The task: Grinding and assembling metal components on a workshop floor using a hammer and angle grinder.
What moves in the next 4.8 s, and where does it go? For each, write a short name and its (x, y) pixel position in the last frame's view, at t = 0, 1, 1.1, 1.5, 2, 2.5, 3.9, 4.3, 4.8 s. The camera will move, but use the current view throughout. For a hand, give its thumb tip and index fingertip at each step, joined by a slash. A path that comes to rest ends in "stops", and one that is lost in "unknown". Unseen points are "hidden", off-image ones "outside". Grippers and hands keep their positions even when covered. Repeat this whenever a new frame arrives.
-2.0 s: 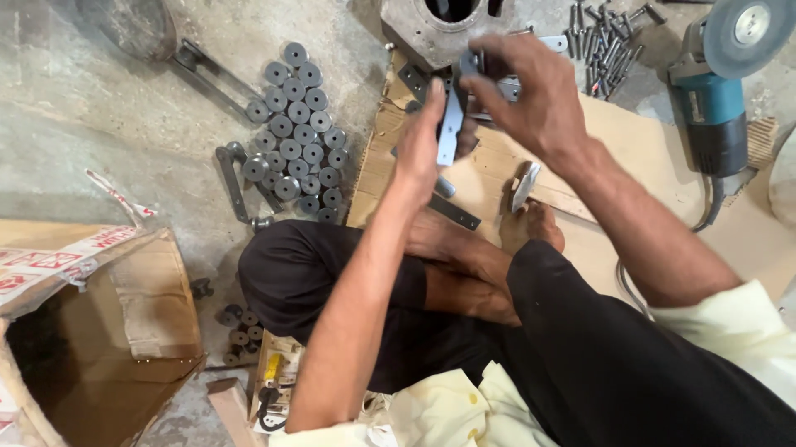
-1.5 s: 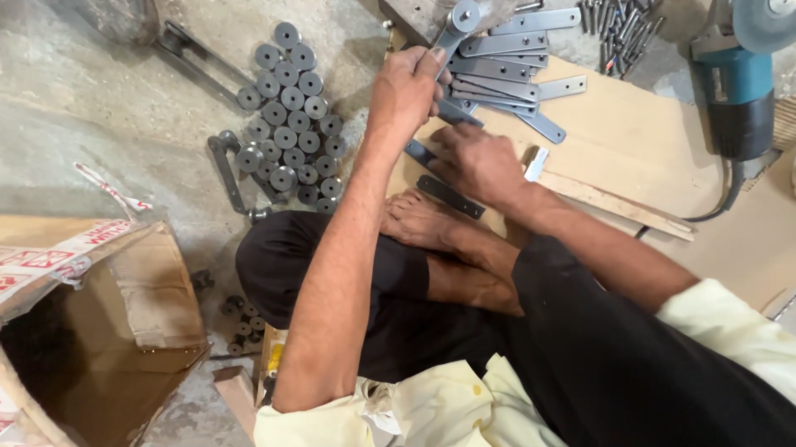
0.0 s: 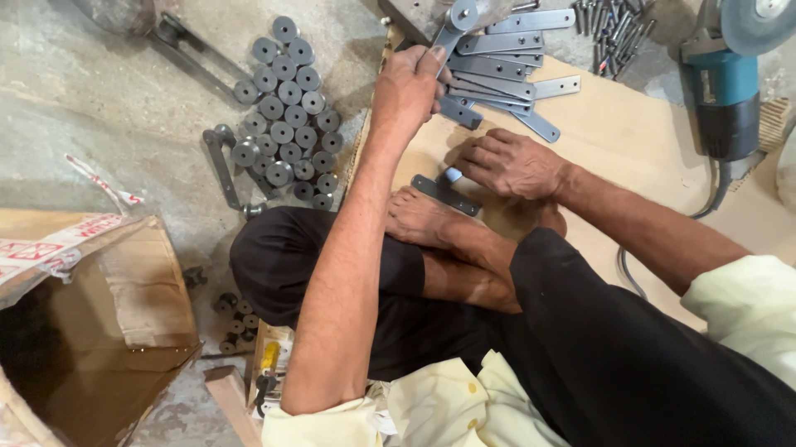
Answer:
wooden-handled hammer: (593, 180) (593, 180) (593, 180) (593, 180) (593, 180) (593, 180) (593, 180) (591, 177) (599, 84)
flat metal strip with holes: (458, 178) (488, 73) (500, 51) (494, 30) (494, 28) (467, 33) (465, 4) (471, 7) (465, 3)
left hand: (437, 48)/(445, 78) (447, 46)/(451, 72) (447, 47)/(452, 73) (446, 50)/(453, 77) (445, 55)/(449, 75) (442, 70)/(433, 51) (460, 61)/(453, 108) stops
right hand: (482, 178)/(456, 156) (491, 79)/(484, 69) (496, 58)/(490, 58) (486, 39)/(485, 44) (484, 36)/(487, 34) (470, 41)/(470, 55) (547, 152)/(554, 133) (578, 207)/(583, 177) (563, 146)/(575, 133)

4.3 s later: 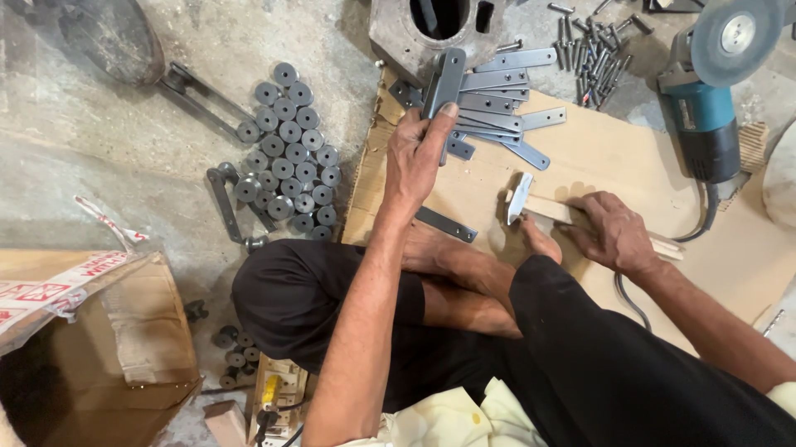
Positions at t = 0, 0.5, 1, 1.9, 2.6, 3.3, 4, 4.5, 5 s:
wooden-handled hammer: (572, 217) (563, 160) (604, 120) (561, 86) (563, 77) (522, 105) (530, 104) (585, 182) (615, 268)
flat metal strip with holes: (448, 93) (441, 92) (445, 91) (444, 94) (440, 90) (440, 88) (437, 90) (414, 83) (402, 87)
left hand: (451, 110)/(448, 146) (447, 108)/(443, 148) (448, 108)/(442, 145) (448, 116)/(437, 146) (441, 106)/(443, 129) (442, 105)/(442, 131) (439, 105)/(436, 133) (406, 84)/(403, 123) (382, 80)/(380, 117)
right hand: (569, 233)/(571, 204) (549, 180)/(560, 166) (579, 140)/(585, 129) (545, 107)/(566, 91) (548, 101)/(570, 90) (514, 117)/(536, 112) (516, 113)/(540, 110) (569, 184)/(590, 174) (677, 159)/(716, 151)

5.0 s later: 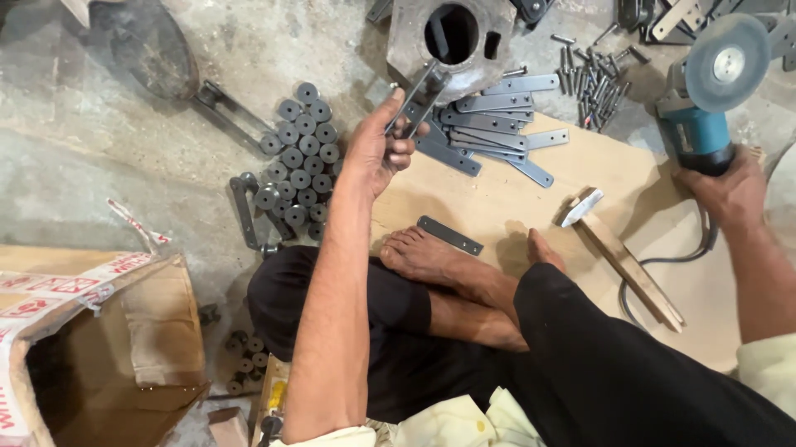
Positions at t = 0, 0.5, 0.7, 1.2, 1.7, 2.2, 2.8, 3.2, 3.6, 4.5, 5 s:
teal angle grinder: (701, 124) (701, 97) (696, 95) (658, 149) (606, 165) (654, 119) (581, 134) (570, 127) (559, 124) (615, 142) (625, 131)
metal strip with riveted pin: (427, 107) (457, 106) (459, 91) hidden hidden hidden hidden hidden hidden hidden hidden
flat metal strip with holes: (412, 97) (464, 117) (451, 81) (450, 93) (441, 99) (397, 98) (441, 111) (439, 111) (437, 116) (447, 119) (457, 107)
left hand: (394, 91)/(391, 124) (452, 124)/(440, 132) (424, 96)/(439, 124) (434, 105)/(442, 130) (414, 114)/(417, 118) (366, 117)/(372, 130) (419, 120)/(422, 137) (421, 115)/(423, 135) (420, 125)/(421, 119) (439, 115)/(436, 128) (433, 111)/(431, 133)
right hand: (679, 172)/(716, 165) (746, 118)/(659, 128) (734, 100)/(656, 102) (662, 169)/(634, 148) (599, 171)/(566, 186) (564, 160)/(595, 134) (553, 167)/(612, 127) (541, 158)/(598, 117) (536, 165)/(587, 121) (548, 173)/(594, 136) (574, 162)/(625, 133)

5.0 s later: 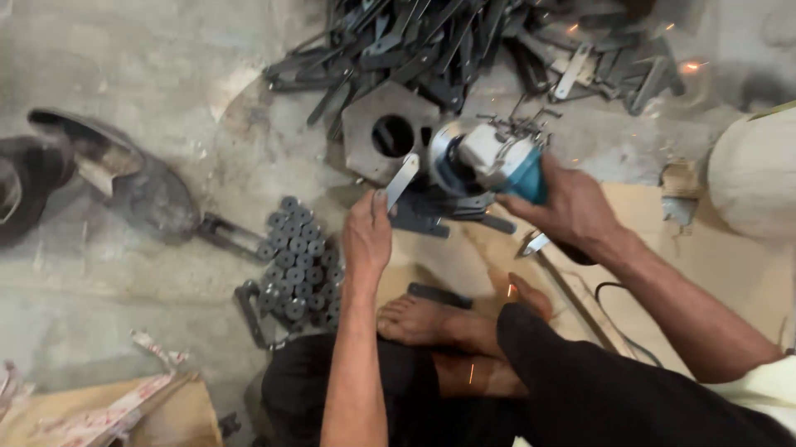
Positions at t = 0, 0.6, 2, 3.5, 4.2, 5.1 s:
wooden-handled hammer: (575, 288) (575, 288) (575, 288) (575, 288) (571, 266) (469, 205)
teal angle grinder: (516, 170) (497, 176) (556, 180) (604, 201) (601, 181) (601, 181)
flat metal strip with holes: (399, 184) (395, 185) (393, 182) (388, 217) (394, 196) (399, 206)
left hand: (379, 192)/(385, 208) (378, 190)/(386, 204) (373, 193)/(382, 208) (380, 225)/(391, 243) (385, 212)/(389, 228) (390, 222)/(394, 240)
right hand: (504, 202)/(538, 170) (487, 207)/(521, 172) (552, 169)/(553, 165) (592, 237)/(625, 221) (575, 272)/(573, 255) (494, 244)/(506, 241)

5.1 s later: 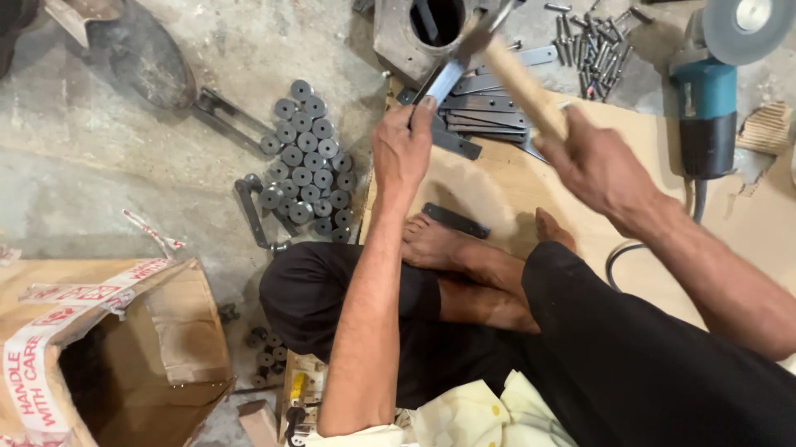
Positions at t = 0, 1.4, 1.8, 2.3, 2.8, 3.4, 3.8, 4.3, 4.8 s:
wooden-handled hammer: (529, 93) (652, 133) (612, 106) (538, 72) (558, 84) (533, 95) (560, 165) (549, 187) (549, 187)
metal strip with riveted pin: hidden hidden hidden hidden hidden hidden (422, 116) (480, 168) (515, 104)
flat metal strip with holes: (439, 84) (436, 84) (437, 89) (433, 85) (434, 82) (433, 88) (412, 104) (458, 161) (500, 98)
left hand: (425, 103)/(425, 129) (420, 97)/(419, 132) (421, 102)/(421, 131) (417, 100)/(415, 127) (419, 97)/(412, 128) (418, 101)/(417, 127) (402, 118)/(428, 143) (436, 169)/(457, 207) (452, 184)/(459, 180)
right hand: (547, 148)/(560, 148) (583, 167)/(597, 175) (565, 158)/(560, 154) (551, 131)/(562, 138) (552, 147)/(576, 140) (535, 155)/(552, 158) (568, 193)/(583, 170) (503, 161)/(494, 121) (525, 51)/(488, 75)

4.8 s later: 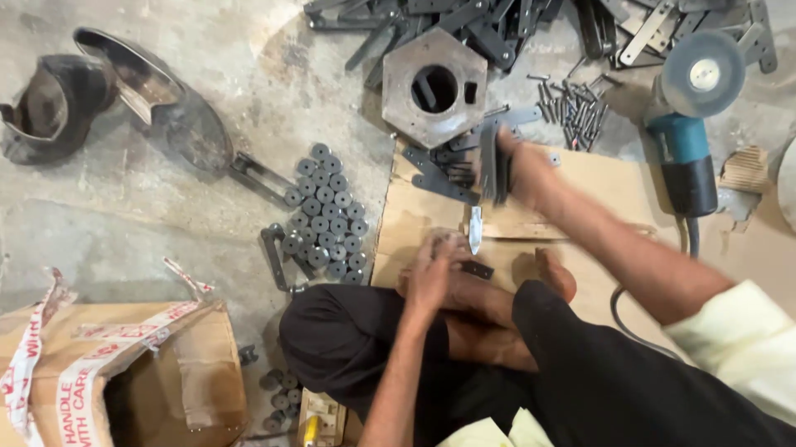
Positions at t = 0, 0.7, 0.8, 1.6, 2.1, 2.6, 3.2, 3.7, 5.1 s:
wooden-handled hammer: (541, 231) (541, 231) (541, 231) (541, 231) (541, 231) (541, 231) (541, 231) (541, 231) (512, 127)
flat metal strip with holes: (445, 189) (445, 189) (445, 189) (419, 196) (439, 169) (426, 160) (430, 156) (430, 157) (430, 147)
left hand: (449, 237)/(456, 233) (416, 283)/(425, 282) (415, 298)/(422, 296) (421, 234)/(423, 220) (445, 168)/(459, 168) (427, 161)/(447, 164) (431, 158)/(448, 172) (432, 158)/(448, 174) (432, 154)/(442, 177)
right hand: (505, 125)/(476, 144) (403, 241)/(389, 226) (392, 249)/(374, 227) (446, 217)/(447, 208) (545, 119)/(544, 108) (521, 104)/(522, 89) (432, 114)/(434, 101) (432, 126)/(433, 115) (521, 185)/(536, 180)

